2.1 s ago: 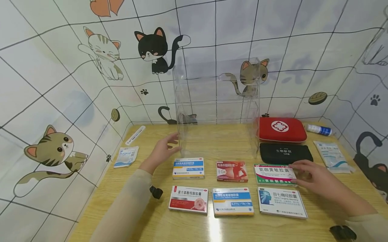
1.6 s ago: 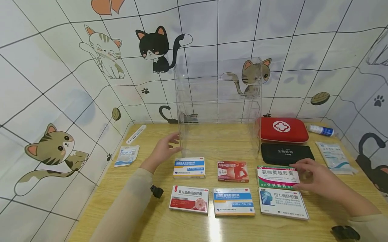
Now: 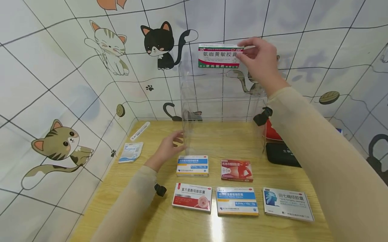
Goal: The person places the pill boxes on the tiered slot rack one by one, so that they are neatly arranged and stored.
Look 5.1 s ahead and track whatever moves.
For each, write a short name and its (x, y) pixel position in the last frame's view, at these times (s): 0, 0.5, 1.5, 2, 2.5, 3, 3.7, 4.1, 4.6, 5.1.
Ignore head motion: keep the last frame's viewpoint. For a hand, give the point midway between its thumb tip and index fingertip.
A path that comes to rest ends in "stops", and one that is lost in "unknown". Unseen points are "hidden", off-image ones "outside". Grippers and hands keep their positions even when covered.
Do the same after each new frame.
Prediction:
green, white and magenta pill box: (221, 56) (207, 60) (203, 67) stops
white pill box with blue head picture: (288, 204) (288, 204) (288, 204) (288, 204) (289, 204) (291, 205) (277, 127) (258, 63) (251, 48) (245, 61)
right hand: (239, 50) (223, 54) (246, 124) (283, 182) (300, 202) (305, 200) (300, 127) (282, 58) (270, 39) (263, 50)

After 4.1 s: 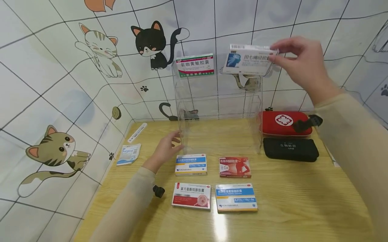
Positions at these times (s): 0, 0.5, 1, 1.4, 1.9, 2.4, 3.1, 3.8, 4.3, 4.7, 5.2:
white pill box with blue head picture: (250, 60) (242, 44) (237, 57) stops
small red pill box: (235, 167) (235, 167) (235, 167) (235, 167) (235, 167) (235, 167) (235, 166) (229, 144) (212, 84) (203, 80) (199, 86)
right hand: (273, 54) (261, 35) (255, 46) (257, 52) (260, 126) (251, 161) (247, 165) (243, 140) (227, 79) (216, 75) (215, 81)

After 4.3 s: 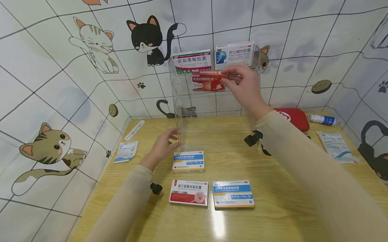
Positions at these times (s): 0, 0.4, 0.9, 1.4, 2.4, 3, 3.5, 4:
small red pill box: (209, 81) (200, 77) (197, 83) stops
larger blue, white and yellow pill box: (233, 194) (233, 194) (233, 194) (233, 194) (233, 193) (237, 190) (236, 123) (237, 71)
right hand: (224, 75) (213, 72) (212, 78) (224, 126) (246, 189) (251, 180) (254, 120) (255, 66)

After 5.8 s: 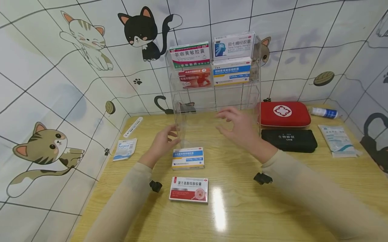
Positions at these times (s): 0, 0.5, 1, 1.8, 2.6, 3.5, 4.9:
smaller blue, white and yellow pill box: (188, 158) (188, 158) (188, 158) (194, 156) (199, 88) (192, 99) (192, 99)
right hand: (218, 122) (202, 153) (201, 158) (209, 151) (217, 87) (208, 98) (205, 189)

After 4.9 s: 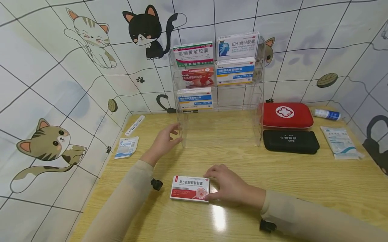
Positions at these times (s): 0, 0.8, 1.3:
white and red pill box: (190, 188) (215, 138) (238, 78)
right hand: (206, 189) (234, 134) (260, 75)

